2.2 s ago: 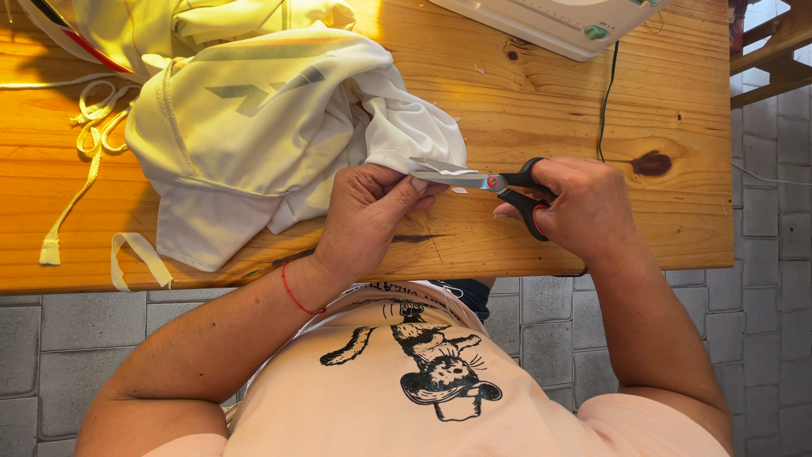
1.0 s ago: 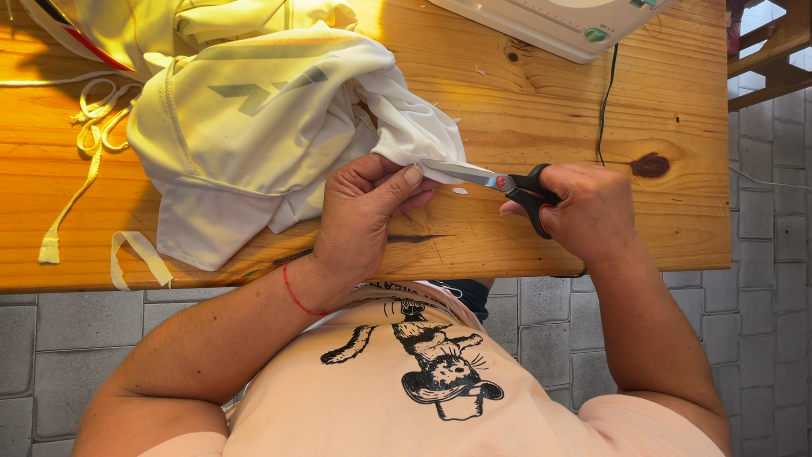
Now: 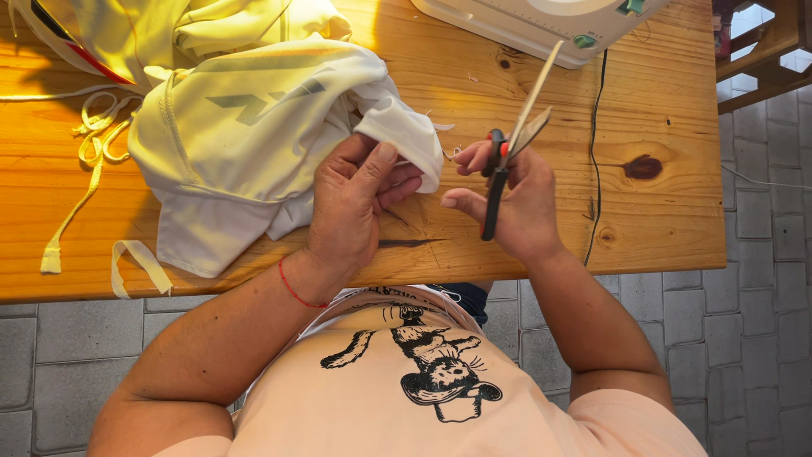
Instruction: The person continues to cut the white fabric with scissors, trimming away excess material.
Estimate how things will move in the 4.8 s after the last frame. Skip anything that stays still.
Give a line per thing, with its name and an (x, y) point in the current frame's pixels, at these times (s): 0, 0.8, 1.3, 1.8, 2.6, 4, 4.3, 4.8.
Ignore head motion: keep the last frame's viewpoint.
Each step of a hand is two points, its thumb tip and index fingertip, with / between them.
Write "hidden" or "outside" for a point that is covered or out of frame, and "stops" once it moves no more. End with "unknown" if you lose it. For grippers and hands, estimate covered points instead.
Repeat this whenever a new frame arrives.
black-handled scissors: (506, 150) (487, 162) (497, 182) (487, 184) stops
left hand: (395, 144)/(397, 129) (414, 153)/(390, 109) (418, 146)/(407, 128) (425, 156)/(416, 139) (427, 162)/(420, 144) (425, 157)/(429, 159) stops
right hand: (440, 193)/(472, 173) (460, 201)/(494, 165) (493, 224)/(530, 206) (487, 222)/(521, 206) (491, 214)/(525, 213) (492, 213)/(526, 199) stops

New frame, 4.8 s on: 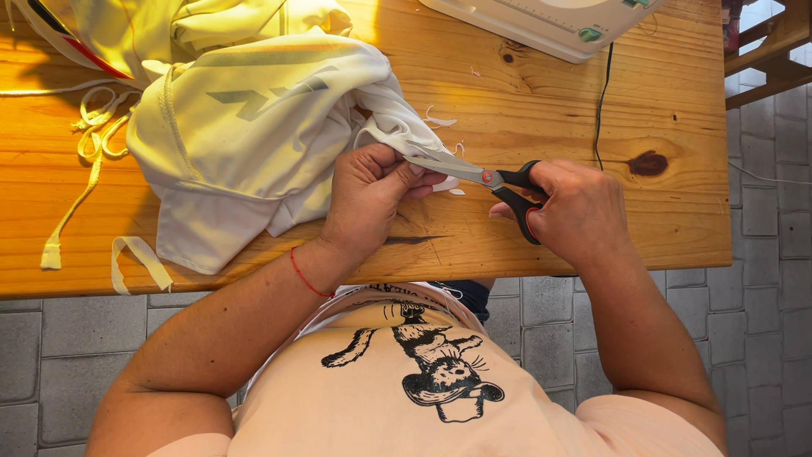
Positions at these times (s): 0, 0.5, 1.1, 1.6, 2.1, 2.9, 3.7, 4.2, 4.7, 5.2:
black-handled scissors: (488, 178) (486, 177) (498, 180) (493, 175) (493, 181) (563, 139) (496, 121) (403, 99) (528, 59) (457, 170)
white fabric garment: (269, 129) (269, 130) (271, 130) (270, 130) (270, 129) (272, 127) (273, 91) (285, 94) (298, 97) (310, 100)
left hand: (428, 159)/(433, 160) (431, 163)/(435, 163) (414, 149)/(413, 150) (424, 158)/(417, 145) (426, 159)/(417, 145) (446, 122)/(435, 111) (273, 101)/(278, 89) unknown
right hand: (491, 206)/(528, 194) (491, 207)/(528, 202) (501, 203)/(539, 203) (498, 201)/(534, 192) (497, 209)/(532, 207) (507, 182)/(525, 169) (454, 186)/(471, 157) (374, 138)/(387, 120) (459, 109)/(487, 98) (416, 221)/(436, 202)

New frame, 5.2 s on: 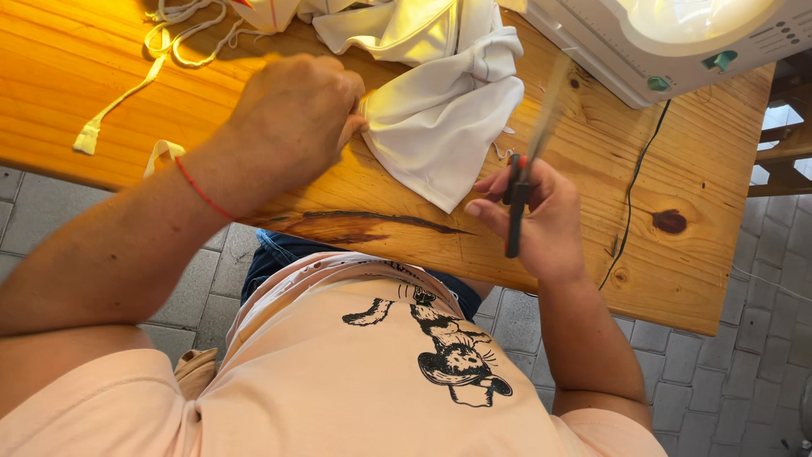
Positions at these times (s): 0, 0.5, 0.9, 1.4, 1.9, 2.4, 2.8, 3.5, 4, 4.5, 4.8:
black-handled scissors: (524, 165) (512, 143) (532, 159) (511, 171) (524, 208) (520, 207) (530, 213) (532, 218) (521, 208) (521, 209) (528, 214)
white fabric garment: (400, 57) (405, 48) (421, 42) (421, 48) (429, 51) stops
left hand: (365, 124)/(339, 115) (411, 205)/(425, 194) (422, 148)/(429, 150) (464, 166)/(460, 155) (481, 181)/(479, 159) (481, 187)/(481, 162) (486, 194)/(487, 177) (481, 171)/(485, 176) (484, 182)/(490, 181) (486, 184)/(493, 182) (482, 177)/(486, 177)
right hand: (467, 205)/(493, 191) (461, 175)/(479, 170) (466, 179)/(490, 178) (469, 198)/(500, 185) (518, 245)/(556, 226) (518, 241)/(555, 229) (526, 238)/(562, 241) (525, 247)/(561, 245) (516, 240)/(551, 232) (514, 241)/(551, 238) (523, 241)/(558, 243)

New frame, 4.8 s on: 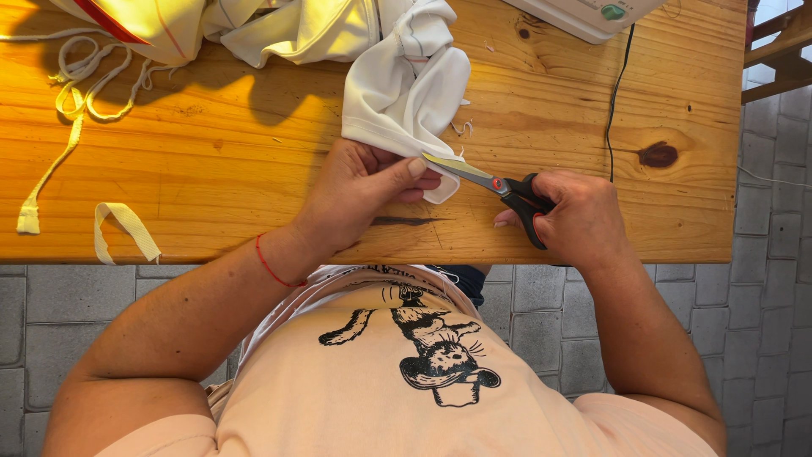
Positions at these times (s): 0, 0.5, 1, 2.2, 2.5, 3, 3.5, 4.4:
black-handled scissors: (497, 185) (495, 184) (494, 180) (506, 189) (500, 184) (505, 186) (511, 187) (515, 185)
left hand: (429, 164)/(436, 162) (430, 166)/(435, 160) (432, 169)/(438, 160) (434, 164)/(438, 161) (435, 170)/(438, 163) (437, 163)/(440, 157) (435, 151)/(433, 145) (443, 161)/(443, 143)

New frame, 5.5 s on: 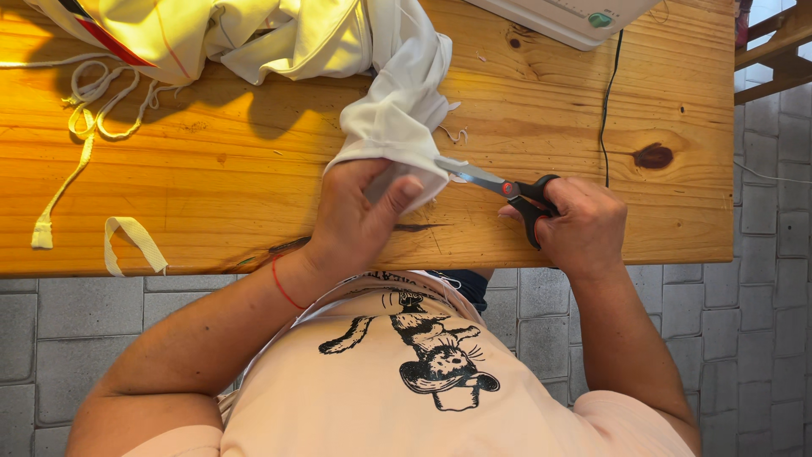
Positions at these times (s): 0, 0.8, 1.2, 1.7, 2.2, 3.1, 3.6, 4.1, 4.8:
black-handled scissors: (507, 189) (500, 198) (489, 193) (499, 200) (495, 197) (504, 198) (499, 194) (503, 197) (507, 200)
left hand: (417, 173)/(416, 157) (442, 189)/(442, 180) (442, 194)/(445, 175) (439, 189)/(440, 174) (438, 190)/(440, 178) (427, 187)/(432, 181) (441, 197)/(443, 184) stops
right hand: (505, 203)/(543, 209) (501, 228)/(533, 212) (490, 224)/(523, 208) (501, 221)/(538, 218) (494, 220)/(531, 207) (506, 217)/(544, 213) (500, 214)/(536, 202) (504, 217)/(541, 209) (507, 222)/(545, 212)

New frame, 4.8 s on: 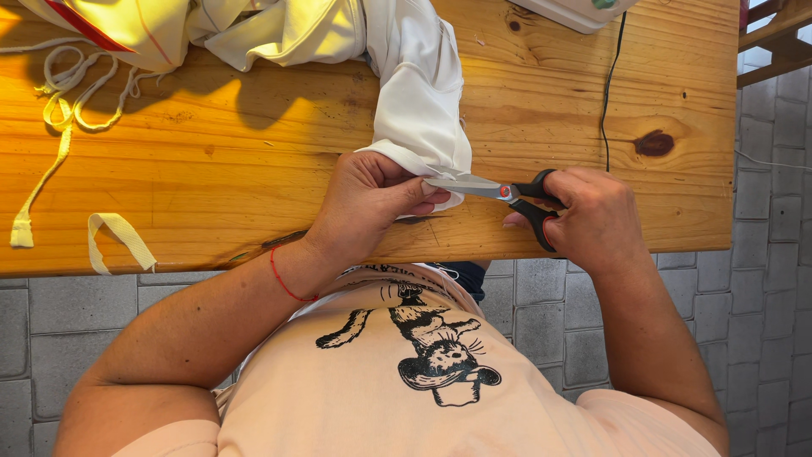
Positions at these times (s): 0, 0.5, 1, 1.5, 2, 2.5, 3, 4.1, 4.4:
black-handled scissors: (505, 192) (508, 190) (536, 193) (514, 193) (504, 193) (504, 194) (511, 194) (512, 197) (514, 200)
left hand: (440, 187)/(442, 178) (444, 181)/(444, 172) (431, 162)/(429, 149) (428, 174)/(425, 142) (440, 175)/(433, 154) (440, 176)/(437, 155) (437, 176)/(438, 161) (435, 183)/(442, 181) (441, 188)/(445, 181)
right hand: (505, 215)/(543, 204) (509, 209)/(549, 206) (522, 208)/(568, 212) (509, 206)/(559, 214) (503, 220)/(539, 204) (501, 217)/(538, 211) (510, 216)/(546, 210) (509, 215)/(547, 215) (512, 219)/(550, 218)

